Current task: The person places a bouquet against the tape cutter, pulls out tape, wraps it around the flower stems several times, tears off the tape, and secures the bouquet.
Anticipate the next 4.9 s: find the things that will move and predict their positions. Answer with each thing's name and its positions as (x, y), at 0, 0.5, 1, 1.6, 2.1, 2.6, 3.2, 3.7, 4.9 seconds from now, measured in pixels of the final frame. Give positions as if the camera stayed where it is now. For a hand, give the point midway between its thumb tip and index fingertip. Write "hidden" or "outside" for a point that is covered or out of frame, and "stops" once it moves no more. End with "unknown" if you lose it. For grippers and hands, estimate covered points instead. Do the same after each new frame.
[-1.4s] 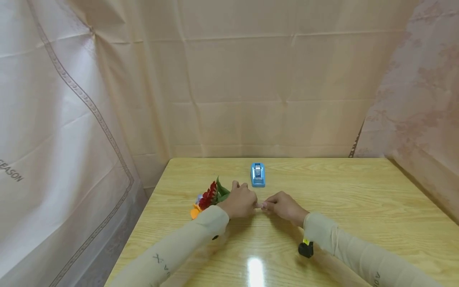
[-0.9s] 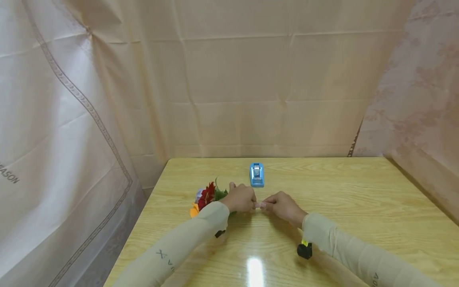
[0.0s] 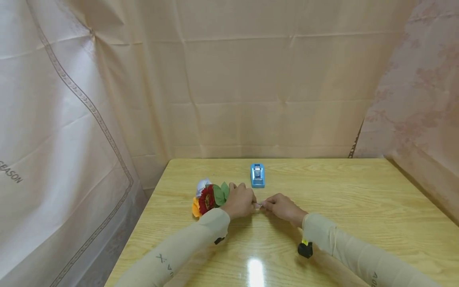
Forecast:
left hand: (259, 207) (260, 205) (259, 204) (258, 204) (256, 204) (257, 203) (258, 202) (259, 201) (259, 196)

